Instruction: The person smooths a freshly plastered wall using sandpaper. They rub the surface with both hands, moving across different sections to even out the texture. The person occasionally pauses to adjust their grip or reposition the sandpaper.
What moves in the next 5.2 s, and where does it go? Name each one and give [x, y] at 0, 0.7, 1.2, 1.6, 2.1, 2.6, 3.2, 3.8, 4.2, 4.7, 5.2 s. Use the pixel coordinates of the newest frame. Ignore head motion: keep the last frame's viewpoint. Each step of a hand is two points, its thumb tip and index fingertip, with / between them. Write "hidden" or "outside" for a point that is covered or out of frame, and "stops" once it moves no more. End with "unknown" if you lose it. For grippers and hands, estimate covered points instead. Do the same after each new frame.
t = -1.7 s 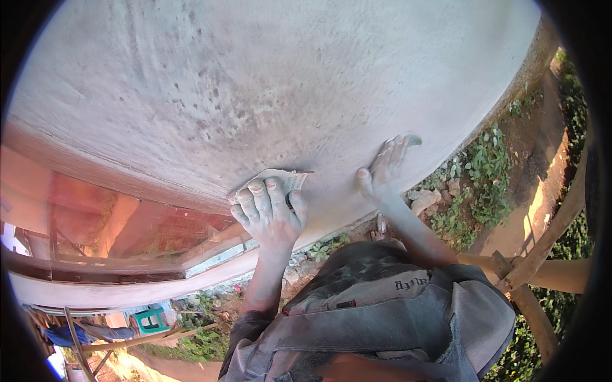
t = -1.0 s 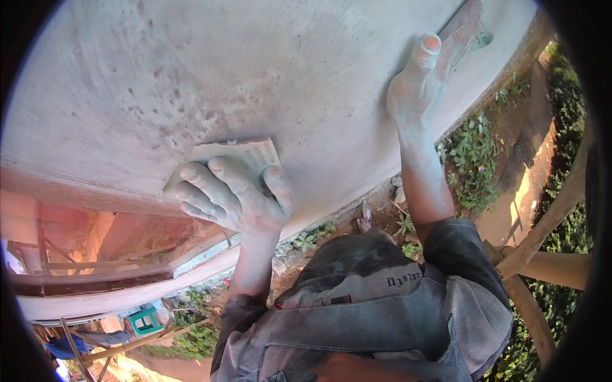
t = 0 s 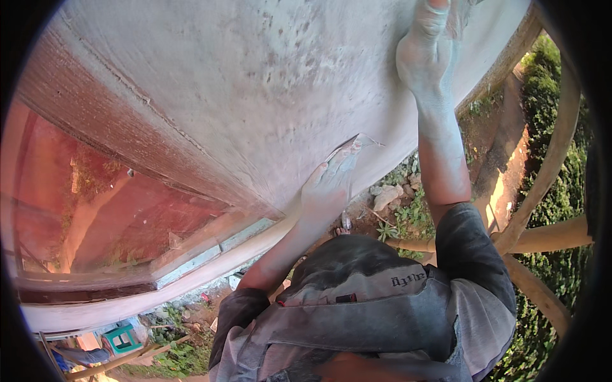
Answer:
flat sandpaper sheet: [346, 151] [341, 176] [338, 190] [339, 171] [321, 152] [257, 156] [270, 105] [298, 139] [239, 81] [271, 153] [284, 145]
curled sandpaper sheet: [461, 14] [325, 139] [344, 106] outside [405, 38] [392, 58] [404, 102] [381, 135] [457, 77] [458, 85] [468, 77]
left hand: [344, 176]/[351, 153] [353, 193]/[348, 175] [350, 197]/[346, 176] [350, 191]/[341, 170] [343, 165]/[330, 152] [307, 156]/[269, 149] [316, 128]/[286, 83] [329, 150]/[303, 119] [308, 114]/[223, 76] [312, 155]/[270, 143] [320, 151]/[287, 131]
right hand: [376, 64]/outside [284, 187]/[311, 133] [293, 162]/[330, 92] [333, 47]/outside [344, 110]/[392, 33] [331, 129]/[369, 67] [360, 134]/[399, 99] [354, 152]/[383, 123] [425, 96]/[445, 84] [443, 91]/[453, 85] [446, 74]/[460, 70]

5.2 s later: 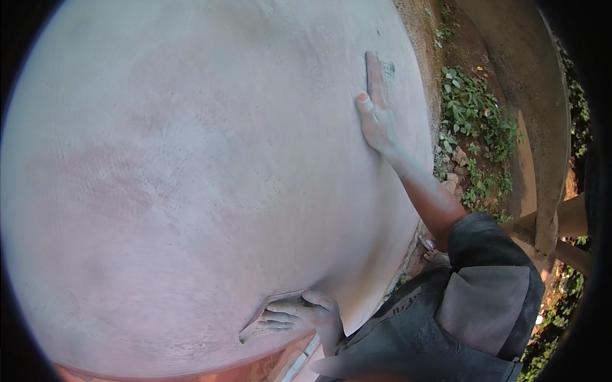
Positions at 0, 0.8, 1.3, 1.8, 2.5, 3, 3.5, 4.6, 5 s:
flat sandpaper sheet: [268, 315] [111, 342] [54, 291] [40, 240] [84, 339] [209, 340] [308, 304] [322, 286] [340, 295]
curled sandpaper sheet: [382, 74] [346, 17] [333, 7] [262, 43] [176, 86] [202, 233] [235, 267] [287, 133] [343, 177]
left hand: [302, 293]/[263, 307] [138, 345]/[93, 333] [79, 308]/[36, 274] [57, 269]/[20, 212] [118, 337]/[71, 322] [243, 330]/[200, 336] [327, 302]/[309, 303] [339, 287]/[326, 288] [353, 295]/[343, 292]
right hand: [358, 110]/[372, 74] [335, 42]/[327, 18] [330, 44]/[314, 12] [272, 92]/[242, 44] [194, 160]/[141, 122] [243, 272]/[208, 242] [262, 292]/[232, 265] [309, 216]/[298, 157] [329, 217]/[330, 170]

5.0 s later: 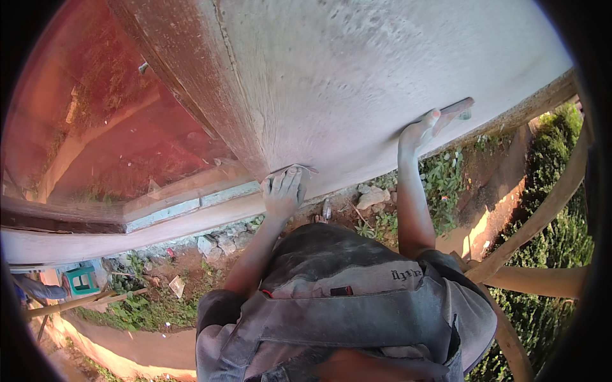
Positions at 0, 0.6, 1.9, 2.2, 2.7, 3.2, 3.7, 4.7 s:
flat sandpaper sheet: [290, 173] [262, 224] [247, 223] [262, 217] [224, 253] [206, 259] [231, 283] [406, 281]
curled sandpaper sheet: [459, 111] [322, 195] [252, 219] [266, 215] [231, 243] [210, 260] [255, 261] [407, 280]
left hand: [300, 184]/[297, 172] [270, 217]/[269, 207] [244, 231]/[243, 226] [255, 224]/[255, 219] [216, 255]/[213, 252] [202, 259]/[200, 256] [253, 267]/[250, 261] [405, 283]/[406, 277]
right hand: [418, 111]/[447, 96] [327, 202]/[317, 192] [454, 126]/[456, 128] [353, 171]/[353, 171] [361, 246]/[361, 246] [278, 352]/[277, 352] [315, 354]/[315, 352] [375, 367]/[371, 366]

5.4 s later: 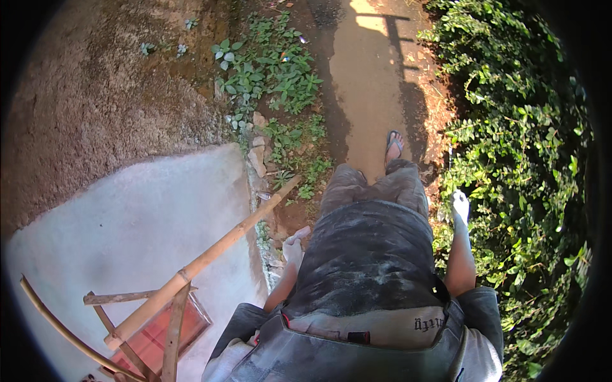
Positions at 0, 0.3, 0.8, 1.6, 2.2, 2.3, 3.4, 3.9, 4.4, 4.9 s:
flat sandpaper sheet: [299, 235] [304, 213] [283, 193] [242, 106] [227, 137] [230, 143] [198, 201] [143, 225] [105, 244] [104, 232]
curled sandpaper sheet: [301, 232] [305, 209] [286, 190] [236, 107] [196, 143] [194, 148] [128, 151] [77, 175] [82, 182] [70, 198]
left hand: [299, 241]/[298, 239] [305, 217]/[298, 217] [280, 206]/[278, 207] [243, 115]/[236, 118] [202, 136]/[199, 140] [204, 143]/[201, 147] [191, 219]/[195, 208] [143, 231]/[146, 232] [111, 236]/[105, 240] [109, 225]/[100, 228]
right hand: [454, 193]/[453, 191] [460, 123]/[458, 123] [437, 142]/[439, 144] [330, 21]/[332, 21] [204, 122]/[193, 132] [199, 132]/[191, 141] [130, 148]/[127, 150] [88, 178]/[82, 180] [92, 188]/[85, 188] [81, 208]/[75, 207]

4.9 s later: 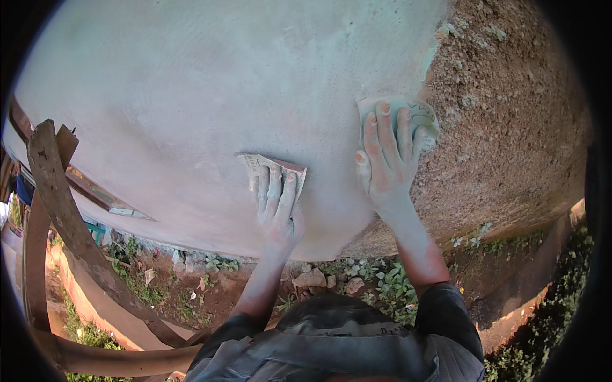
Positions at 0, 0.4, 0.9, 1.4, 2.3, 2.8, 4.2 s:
flat sandpaper sheet: [274, 174] [275, 176] [273, 168] [311, 196] [312, 193] [306, 198] [283, 173]
curled sandpaper sheet: [400, 122] [408, 129] [359, 163] [371, 194] [382, 189] [369, 200] [385, 166]
left hand: [290, 199]/[287, 174] [296, 200]/[289, 171] [316, 182]/[290, 160] [337, 205]/[331, 185] [344, 206]/[339, 188] [339, 211]/[330, 191] [333, 190]/[301, 162]
right hand: [361, 149]/[366, 118] [366, 152]/[377, 123] [335, 189]/[337, 163] [344, 213]/[352, 191] [337, 210]/[361, 184] [329, 223]/[349, 197] [332, 197]/[359, 161]

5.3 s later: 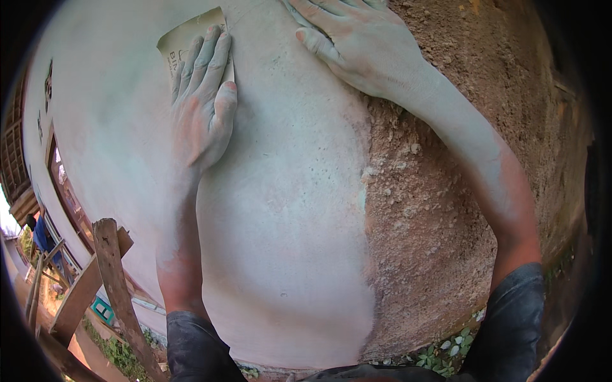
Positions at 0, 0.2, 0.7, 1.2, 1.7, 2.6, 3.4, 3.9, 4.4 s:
flat sandpaper sheet: [196, 53] [196, 32] outside outside outside [204, 72] [269, 175] [236, 163] [242, 188]
curled sandpaper sheet: [298, 8] [320, 5] outside outside outside outside [346, 199] [336, 212] [325, 221]
left hand: [228, 82]/[224, 38] [199, 31]/outside outside outside outside [227, 75]/[211, 31] [286, 189]/[276, 140] [267, 181]/[248, 135] [270, 200]/[248, 157]
right hand: [307, 40]/outside [304, 55]/[287, 19] outside outside outside [324, 28]/[293, 5] [361, 225]/[328, 214] [354, 232]/[322, 229] [347, 246]/[316, 249]

